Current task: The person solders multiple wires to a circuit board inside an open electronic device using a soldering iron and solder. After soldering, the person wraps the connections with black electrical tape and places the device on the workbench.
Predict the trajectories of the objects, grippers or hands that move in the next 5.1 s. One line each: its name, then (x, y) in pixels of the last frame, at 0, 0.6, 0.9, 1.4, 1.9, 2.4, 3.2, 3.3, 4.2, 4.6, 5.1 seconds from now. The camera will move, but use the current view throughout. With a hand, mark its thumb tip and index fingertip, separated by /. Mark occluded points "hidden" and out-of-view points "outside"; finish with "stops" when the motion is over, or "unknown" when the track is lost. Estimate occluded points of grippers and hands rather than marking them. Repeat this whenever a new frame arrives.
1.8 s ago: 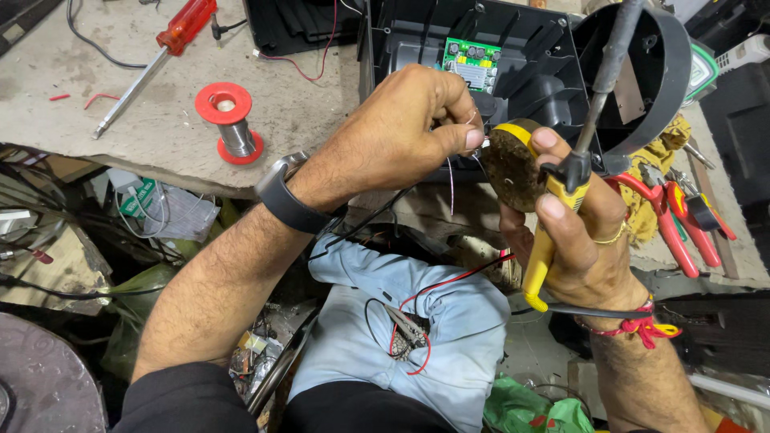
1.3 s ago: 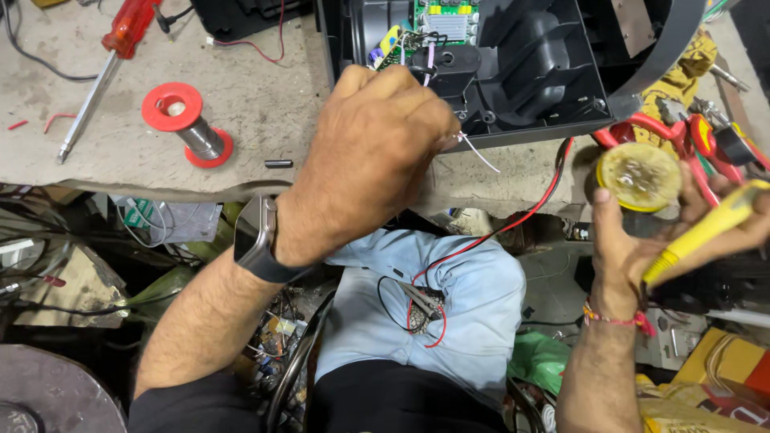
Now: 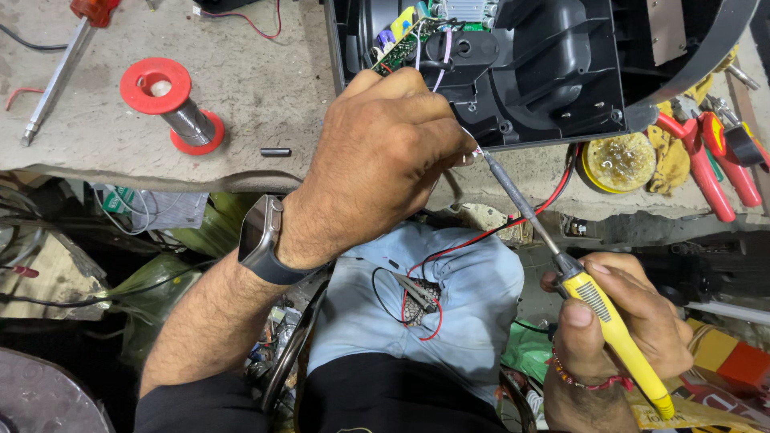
yellow soldering iron: (577, 281) (576, 273) (576, 272) (583, 266) (596, 264) (582, 265) (553, 276) (552, 278) (542, 280) stops
small metal connector with thin wires: (476, 152) (478, 151) (477, 149) (479, 142) (484, 134) (473, 125) (465, 154) (463, 155) (468, 154) stops
left hand: (467, 157)/(464, 152) (457, 153)/(464, 151) (461, 152)/(465, 151) (457, 142)/(467, 143) (458, 138)/(465, 129) (454, 151)/(456, 141) (450, 162)/(454, 149) (451, 163)/(451, 152) (456, 159)/(449, 156) stops
right hand: (580, 300)/(597, 269) (578, 290)/(596, 260) (584, 289)/(599, 258) (597, 287)/(608, 254) (601, 285)/(615, 251) (584, 277)/(602, 250) (549, 284)/(566, 263) (548, 287)/(562, 267) (542, 290)/(555, 269) (541, 285)/(553, 266) (539, 289)/(559, 264)

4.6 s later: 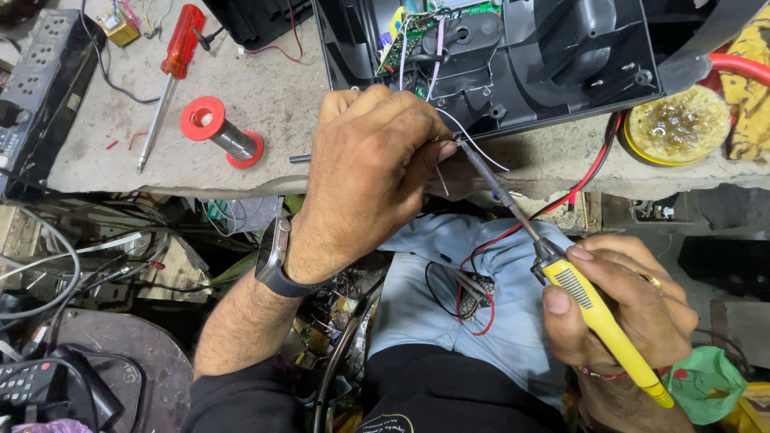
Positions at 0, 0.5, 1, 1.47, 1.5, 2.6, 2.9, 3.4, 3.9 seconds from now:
yellow soldering iron: (557, 269) (559, 272) (549, 274) (562, 274) (560, 274) (580, 275) (583, 276) (601, 269) (628, 232)
small metal connector with thin wires: (457, 142) (458, 140) (457, 142) (457, 143) (457, 143) (463, 135) (462, 133) (463, 129) (465, 124)
left hand: (448, 145)/(437, 141) (448, 145)/(440, 144) (450, 146)/(442, 140) (443, 146)/(440, 141) (442, 147)/(440, 140) (453, 140)/(445, 138) (447, 139)/(439, 134) (450, 138)/(445, 131) (457, 132)/(444, 122)
right hand: (559, 278)/(578, 256) (553, 283)/(581, 254) (543, 282)/(572, 259) (557, 285)/(587, 259) (556, 285)/(587, 260) (578, 284)/(604, 258) (581, 284)/(610, 256) (591, 284)/(633, 264) (620, 271)/(679, 228)

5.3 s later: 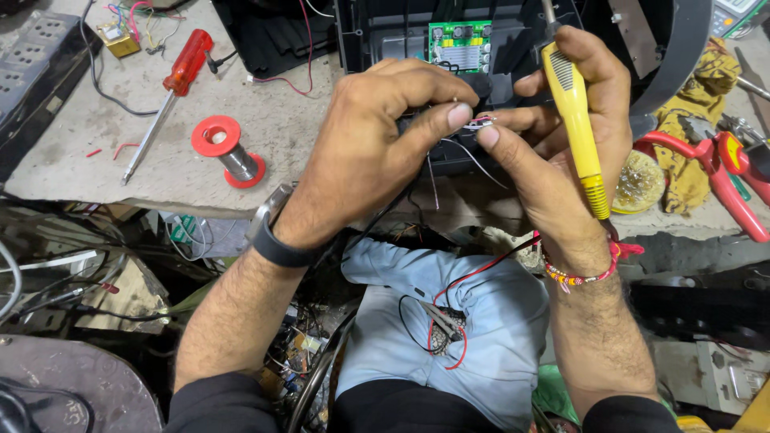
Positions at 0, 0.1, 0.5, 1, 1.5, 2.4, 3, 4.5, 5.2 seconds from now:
yellow soldering iron: (563, 75) (566, 75) (559, 79) (557, 86) (557, 83) (558, 85) (550, 93) (522, 126) (550, 184)
small metal connector with thin wires: (478, 124) (487, 124) (489, 128) (484, 136) (475, 132) (477, 135) (474, 140) (422, 161) (419, 162)
left hand: (470, 111)/(472, 93) (474, 130)/(476, 105) (479, 129)/(476, 119) (475, 153)/(466, 146) (460, 134)/(449, 127) (467, 149)/(459, 132) (461, 149)/(456, 137) (406, 182)/(401, 179) (407, 170)/(397, 171)
right hand: (484, 130)/(566, 39) (489, 131)/(571, 40) (495, 131)/(565, 42) (495, 136)/(564, 58) (484, 144)/(565, 59) (486, 145)/(570, 56) (476, 150)/(559, 76) (449, 173)/(533, 114) (477, 216)/(551, 181)

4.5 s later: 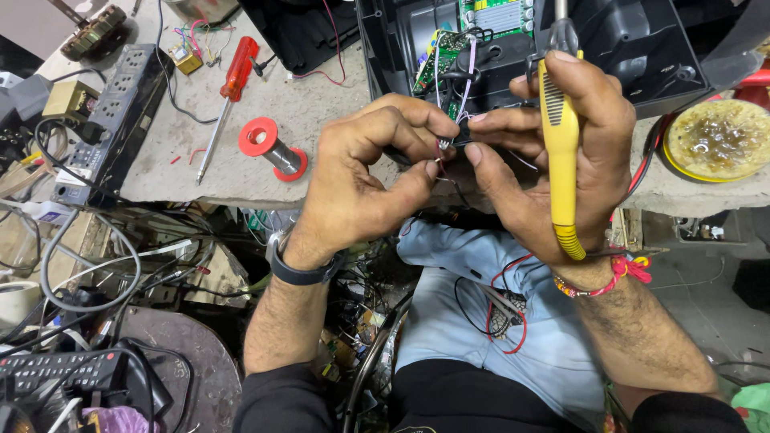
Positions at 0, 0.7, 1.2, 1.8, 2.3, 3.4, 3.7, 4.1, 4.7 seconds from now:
yellow soldering iron: (559, 90) (598, 155) (620, 213) (550, 136) (541, 108) (657, 167) (691, 185) (637, 179) outside
round yellow flux tin: (716, 140) (716, 140) (716, 140) (716, 140) (716, 140) (601, 159) (569, 165) (522, 165) (695, 183)
small metal connector with thin wires: (445, 143) (445, 144) (439, 144) (453, 138) (453, 142) (461, 132) (470, 126) (469, 127) (466, 132)
left hand: (430, 167)/(424, 165) (432, 154)/(420, 156) (432, 154)/(426, 157) (448, 155)/(443, 148) (448, 165)/(442, 154) (463, 153)/(455, 145) (473, 148)/(467, 140) (476, 146)/(465, 135) (462, 153)/(453, 143)
right hand: (480, 152)/(567, 76) (513, 198)/(595, 154) (542, 242)/(619, 216) (482, 173)/(553, 130) (485, 171)/(553, 94) unknown

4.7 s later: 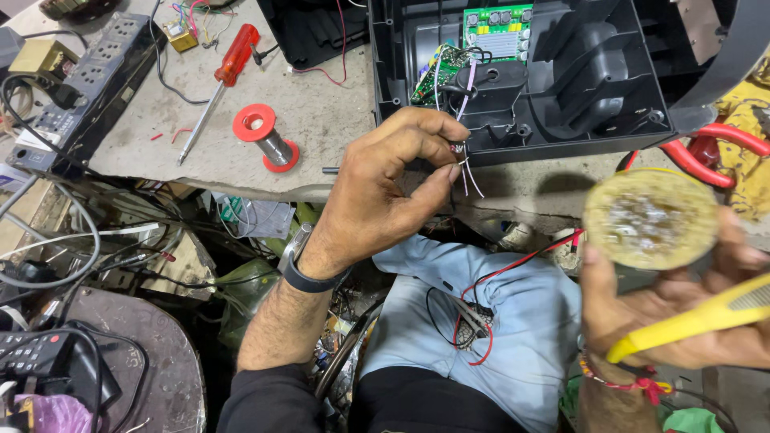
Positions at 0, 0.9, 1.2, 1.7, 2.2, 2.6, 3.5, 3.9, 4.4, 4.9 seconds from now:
yellow soldering iron: (728, 308) (687, 266) (571, 165) (571, 146) (606, 144) (602, 153) (584, 261) (570, 255) (563, 254) (605, 260)
round yellow flux tin: (650, 219) (709, 194) stops
small metal connector with thin wires: (458, 149) (455, 125) (456, 131) (456, 138) (453, 139) (451, 144) stops
left hand: (452, 168)/(445, 158) (448, 145)/(443, 137) (451, 152)/(448, 140) (453, 157)/(451, 144) (448, 157)/(439, 152) stops
right hand: (591, 246)/(749, 272) (564, 250)/(690, 262) (472, 192)/(579, 168) (477, 196)/(586, 149) (502, 191)/(614, 152) (510, 203)/(608, 169) (585, 270)/(605, 233) (568, 262)/(590, 229) (562, 263)/(584, 228) (605, 273)/(617, 232)

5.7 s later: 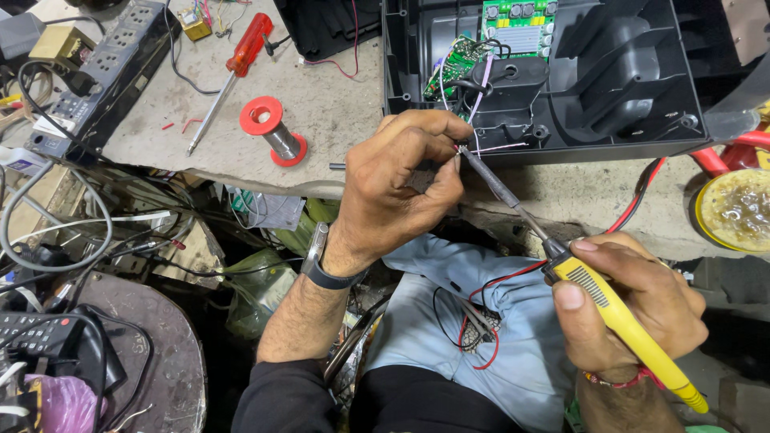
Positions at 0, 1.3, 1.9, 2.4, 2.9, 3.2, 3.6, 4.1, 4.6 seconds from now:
yellow soldering iron: (569, 268) (761, 236) (648, 173) (584, 126) (632, 157) (637, 158) (652, 151) (653, 244) (594, 317)
small metal connector with thin wires: (461, 149) (461, 141) (468, 134) (483, 142) (532, 156) (534, 159) (546, 155) (539, 157) (524, 152)
left hand: (453, 160)/(441, 158) (453, 153)/(442, 148) (462, 146)/(452, 140) (468, 151)/(460, 143) (522, 171)/(529, 144) (525, 165)/(534, 137) (533, 152)/(539, 139) (521, 159)/(530, 146) (513, 151)/(519, 144)
right hand: (569, 276)/(598, 245) outside/(710, 336) (586, 196)/(663, 151) (489, 156)/(588, 105) (525, 171)/(642, 147) (530, 170)/(655, 142) (535, 167)/(672, 137) (591, 265)/(672, 252) (599, 338)/(615, 297)

